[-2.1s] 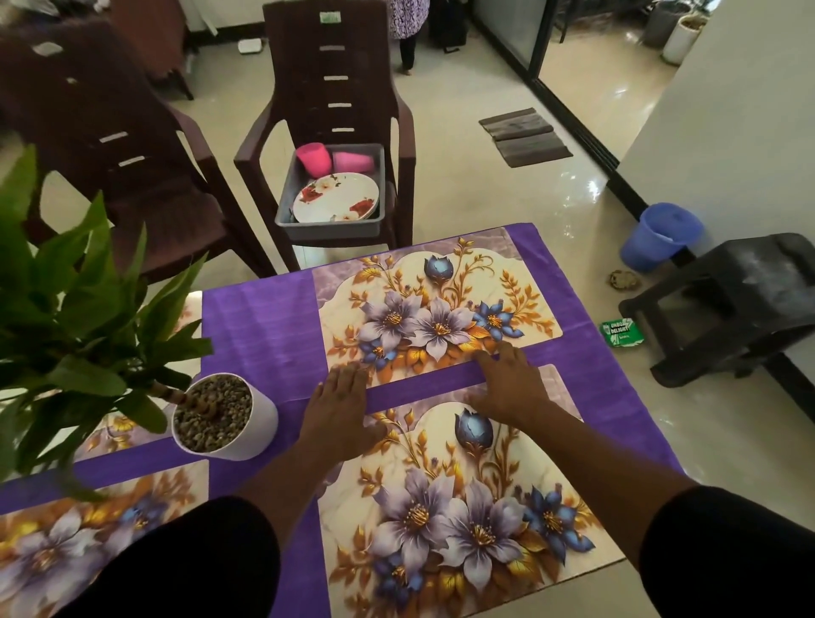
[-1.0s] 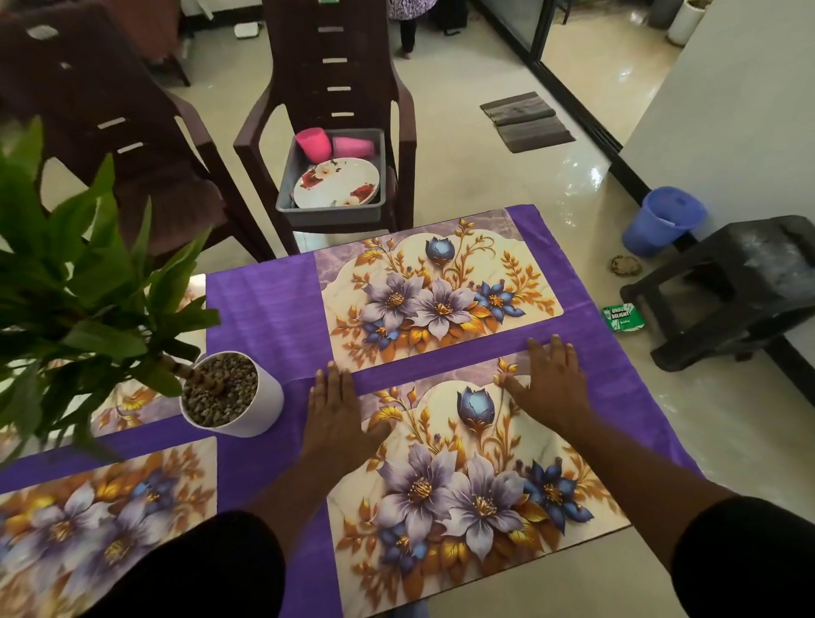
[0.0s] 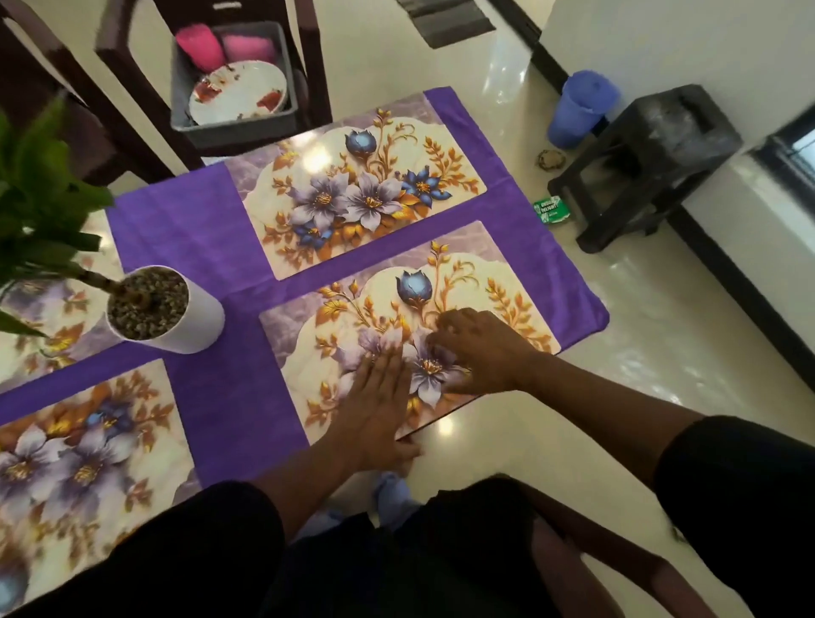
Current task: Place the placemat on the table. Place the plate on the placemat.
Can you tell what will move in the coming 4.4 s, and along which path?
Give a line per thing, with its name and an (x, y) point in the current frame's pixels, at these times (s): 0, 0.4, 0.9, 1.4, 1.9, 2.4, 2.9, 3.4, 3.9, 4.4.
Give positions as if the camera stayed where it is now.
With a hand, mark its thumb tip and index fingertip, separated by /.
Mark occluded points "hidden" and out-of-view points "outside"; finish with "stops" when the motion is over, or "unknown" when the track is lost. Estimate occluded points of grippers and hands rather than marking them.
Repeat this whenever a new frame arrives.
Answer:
floral placemat: (402, 334) (413, 339) (423, 340) (384, 323) stops
left hand: (426, 443)/(404, 361) (425, 437)/(411, 366) (428, 435)/(412, 356) (229, 469)/(224, 434) outside outside outside outside outside outside
right hand: (442, 389)/(433, 346) (460, 424)/(438, 370) (450, 411)/(439, 362) (308, 409)/(293, 391) (98, 536)/(72, 507) (16, 543)/(21, 511) outside outside outside outside

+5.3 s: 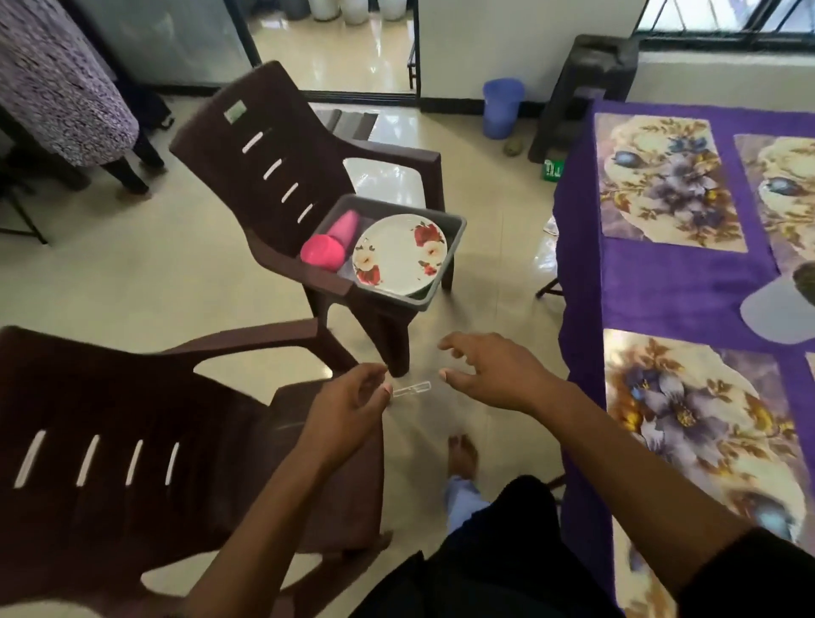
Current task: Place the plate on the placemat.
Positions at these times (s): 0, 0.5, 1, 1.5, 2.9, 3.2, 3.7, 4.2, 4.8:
white plate with roses: (400, 254) (400, 254) (399, 252) (403, 282) (521, 167) (561, 191) (588, 195) (619, 193) (663, 230)
white plate with roses: hidden hidden hidden hidden hidden hidden hidden (610, 73) (623, 56)
left hand: (389, 387)/(389, 366) (389, 243)/(387, 237) (361, 223)/(364, 223) (365, 261)/(362, 263) (455, 79)/(480, 108) (512, 89)/(534, 123) (555, 88)/(576, 123) (593, 58)/(614, 103) (598, 18)/(612, 42)
right hand: (440, 375)/(439, 345) (437, 217)/(437, 207) (423, 211)/(426, 206) (436, 231)/(437, 224) (605, 83)/(605, 78) (665, 111)/(678, 118) (717, 123)/(719, 131) (725, 138)/(726, 139) (704, 208)/(707, 197)

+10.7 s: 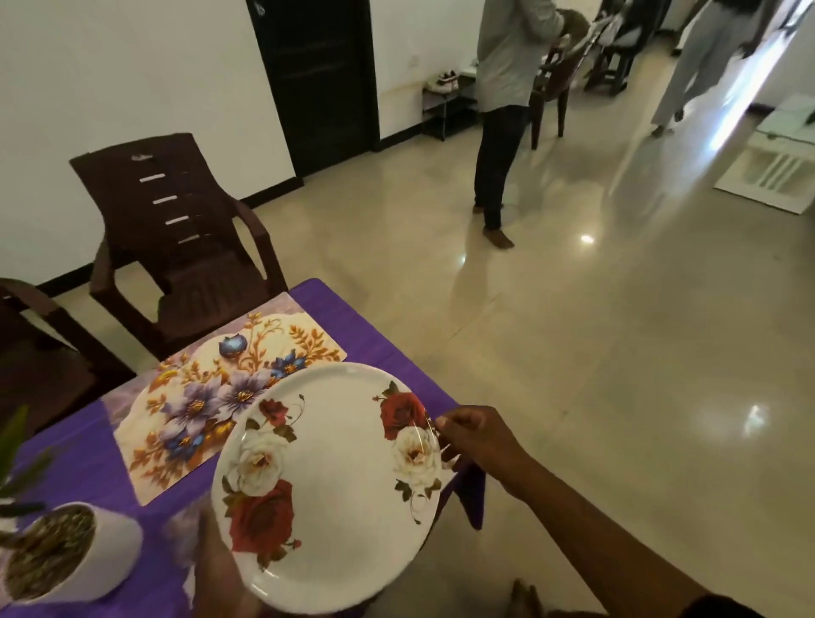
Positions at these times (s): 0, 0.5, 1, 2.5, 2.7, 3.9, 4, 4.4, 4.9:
white plate with roses: hidden (426, 384) (399, 324) (253, 316) (241, 333) (254, 397) stops
white plate with roses: hidden hidden hidden (295, 421) (302, 435) (361, 346) (364, 341) (359, 336) (348, 344)

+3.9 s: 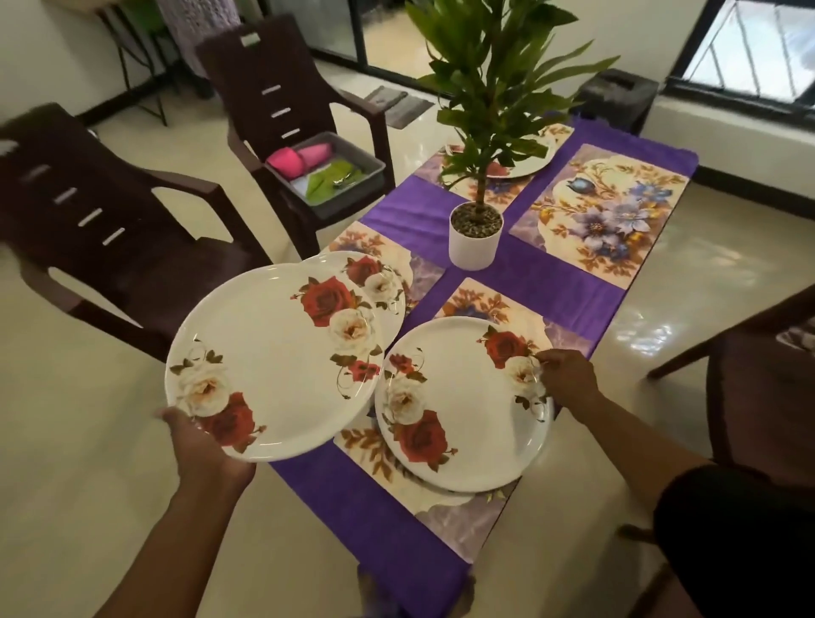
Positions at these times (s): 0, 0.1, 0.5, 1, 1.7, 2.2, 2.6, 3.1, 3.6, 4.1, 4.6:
white plate with roses: (463, 404) (465, 404) (465, 401) (461, 404) (423, 383) stops
white plate with roses: (275, 361) (272, 367) (278, 371) (300, 380) (349, 379) (451, 366) (522, 358) (593, 276) (609, 234) (578, 228) (572, 229)
left hand: (164, 400)/(218, 369) (159, 405)/(215, 374) (157, 402)/(218, 374) (188, 397)/(242, 377) (243, 378)/(284, 367) (354, 338)/(395, 346) (467, 321)/(490, 329) (525, 319)/(523, 313) (584, 242)/(553, 231) (608, 252)/(561, 226) (622, 261)/(575, 223)
right hand: (542, 373)/(538, 361) (546, 373)/(537, 359) (536, 355)/(533, 346) (526, 356)/(519, 341) (477, 335)/(470, 344) (547, 386)/(542, 374) (636, 365)/(627, 356) (701, 296)/(693, 287) (699, 236)/(696, 232) (668, 207)/(664, 204) (661, 199)/(665, 201)

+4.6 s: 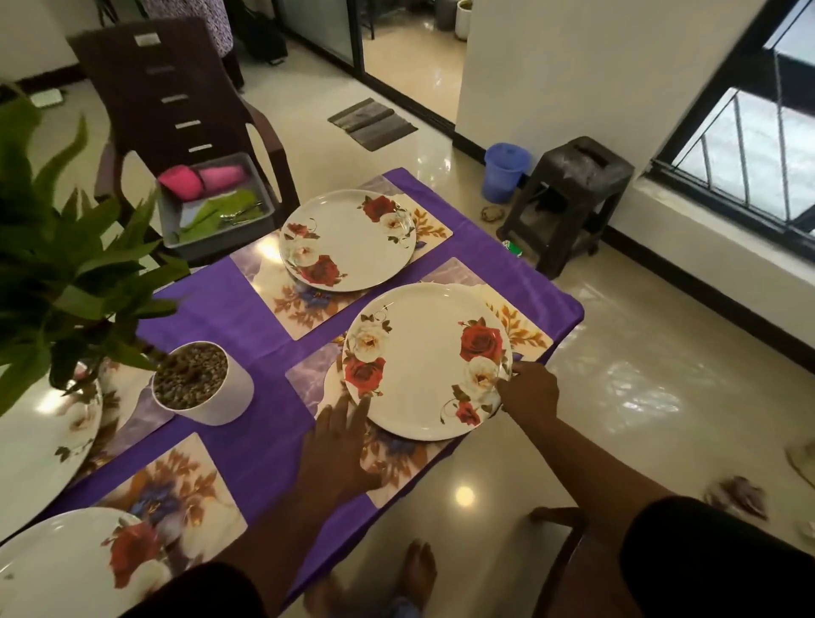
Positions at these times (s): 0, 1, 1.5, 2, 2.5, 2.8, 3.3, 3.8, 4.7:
white plate with roses: (348, 240) (348, 240) (348, 240) (348, 240) (354, 242) (356, 253) (347, 256) (343, 259) (365, 242)
left hand: (392, 469)/(362, 392) (397, 421)/(368, 385) (385, 412)/(356, 380) (341, 346)/(313, 323) (367, 289)/(331, 264) (367, 287)/(338, 272) (357, 280)/(333, 273) (352, 282)/(323, 272) (334, 358)/(321, 331)
right hand: (499, 376)/(508, 377) (492, 393)/(495, 333) (487, 385)/(490, 334) (456, 313)/(464, 294) (415, 250)/(412, 217) (411, 257)/(412, 223) (402, 253)/(405, 222) (399, 255)/(400, 222) (354, 309)/(341, 290)

